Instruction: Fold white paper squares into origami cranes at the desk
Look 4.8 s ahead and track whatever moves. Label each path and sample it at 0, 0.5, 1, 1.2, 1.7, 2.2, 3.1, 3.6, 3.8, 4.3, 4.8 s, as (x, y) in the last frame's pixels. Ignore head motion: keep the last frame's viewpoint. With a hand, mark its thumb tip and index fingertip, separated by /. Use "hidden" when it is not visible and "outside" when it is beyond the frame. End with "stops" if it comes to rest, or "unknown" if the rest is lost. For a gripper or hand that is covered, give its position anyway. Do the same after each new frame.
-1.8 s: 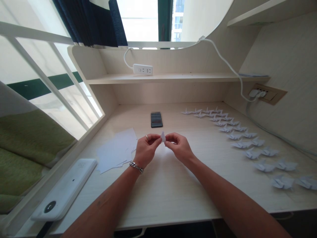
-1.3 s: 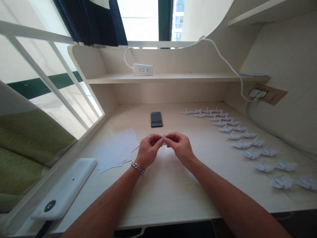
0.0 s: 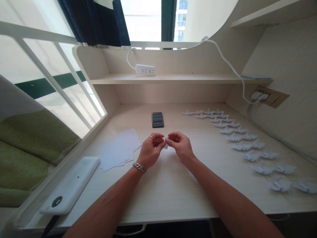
left hand: (167, 143)/(164, 138) (166, 142)/(160, 137) (164, 140)/(162, 142) (164, 140)/(161, 141) (165, 141)/(162, 139) (162, 139)/(164, 138) (166, 142)/(163, 142) (167, 144)/(163, 143) (167, 144)/(163, 143) (168, 146)/(166, 144) (168, 145)/(166, 144)
right hand: (166, 140)/(169, 136) (163, 142)/(165, 139) (162, 145)/(163, 147) (162, 144)/(163, 147) (163, 144)/(164, 148) (163, 145)/(164, 144) (166, 142)/(167, 138) (166, 143)/(168, 136) (167, 144)/(168, 137) (166, 146)/(166, 144) (168, 145)/(166, 146)

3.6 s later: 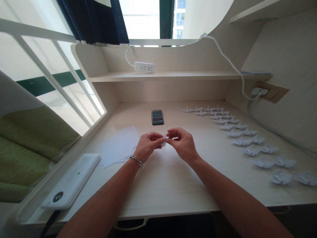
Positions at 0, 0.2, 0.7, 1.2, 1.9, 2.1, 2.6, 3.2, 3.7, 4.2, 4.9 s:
right hand: (166, 139)/(167, 132) (166, 139)/(167, 133) (165, 141)/(166, 139) (167, 140)/(165, 141) (167, 141)/(165, 142) (168, 142)/(165, 142) (167, 139)/(163, 139) (166, 139)/(166, 137) (167, 135)/(167, 133) (167, 136)/(167, 140) (166, 137)/(165, 140)

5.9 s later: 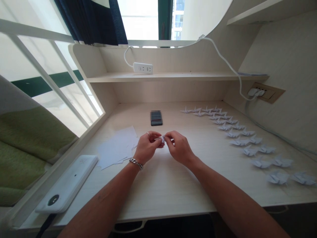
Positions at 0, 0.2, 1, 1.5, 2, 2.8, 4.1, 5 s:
white origami crane: (162, 139) (163, 137) (166, 140) (164, 143) (164, 139) (165, 136) (169, 133) (167, 136)
left hand: (164, 139)/(161, 137) (161, 137)/(158, 134) (163, 140)/(164, 139) (166, 140)/(162, 146) (163, 137)/(163, 142) (160, 135)/(159, 141) (154, 130)/(153, 136) (163, 136)/(161, 141)
right hand: (166, 138)/(164, 139) (168, 136)/(166, 138) (168, 142)/(165, 142) (164, 143)/(167, 149) (167, 137)/(167, 143) (171, 133)/(171, 141) (174, 130)/(177, 136) (171, 131)/(172, 138)

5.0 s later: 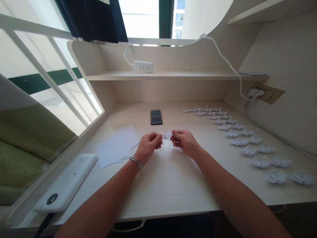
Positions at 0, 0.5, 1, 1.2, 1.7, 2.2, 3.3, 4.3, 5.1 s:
white origami crane: (167, 136) (164, 134) (169, 130) (175, 125) (186, 117) stops
left hand: (164, 135)/(161, 141) (162, 133)/(160, 140) (165, 135)/(162, 141) (165, 136)/(162, 142) (169, 147)/(168, 151) (170, 149)/(169, 154) (170, 150)/(170, 155) (117, 153)/(117, 148) (118, 153)/(114, 143)
right hand: (171, 130)/(172, 137) (163, 137)/(166, 137) (171, 132)/(172, 135) (178, 127)/(178, 129) (189, 117)/(189, 119) (189, 113)/(190, 115) (186, 117)/(190, 116) (165, 147)/(166, 150) (165, 148)/(166, 151)

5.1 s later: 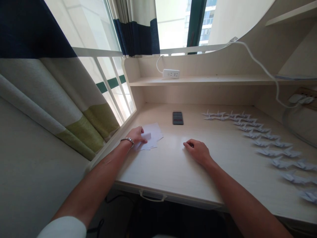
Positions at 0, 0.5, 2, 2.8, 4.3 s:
white paper square: (144, 139) (179, 148) (193, 156) (191, 150) (190, 151)
left hand: (147, 141)/(144, 134) (180, 140)/(177, 138) (187, 157)/(186, 158) (184, 147)/(181, 145) (184, 147)/(180, 147)
right hand: (186, 143)/(186, 146) (187, 141)/(185, 142) (200, 159)/(197, 159) (198, 150)/(201, 149) (198, 149)/(203, 154)

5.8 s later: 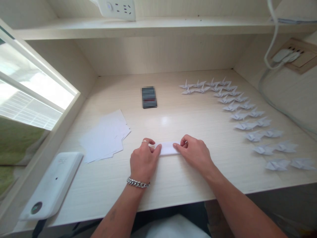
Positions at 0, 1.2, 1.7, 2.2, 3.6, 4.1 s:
white paper square: (167, 149) (165, 150) (166, 153) (167, 157) (168, 156) (177, 150)
left hand: (158, 146)/(154, 145) (156, 151)/(154, 148) (169, 174)/(170, 158) (168, 174)/(169, 160) (167, 178)/(166, 162) (165, 176)/(161, 160)
right hand: (176, 144)/(182, 148) (161, 170)/(161, 154) (176, 170)/(172, 156) (168, 172)/(165, 158) (170, 172)/(163, 158) (185, 168)/(182, 153)

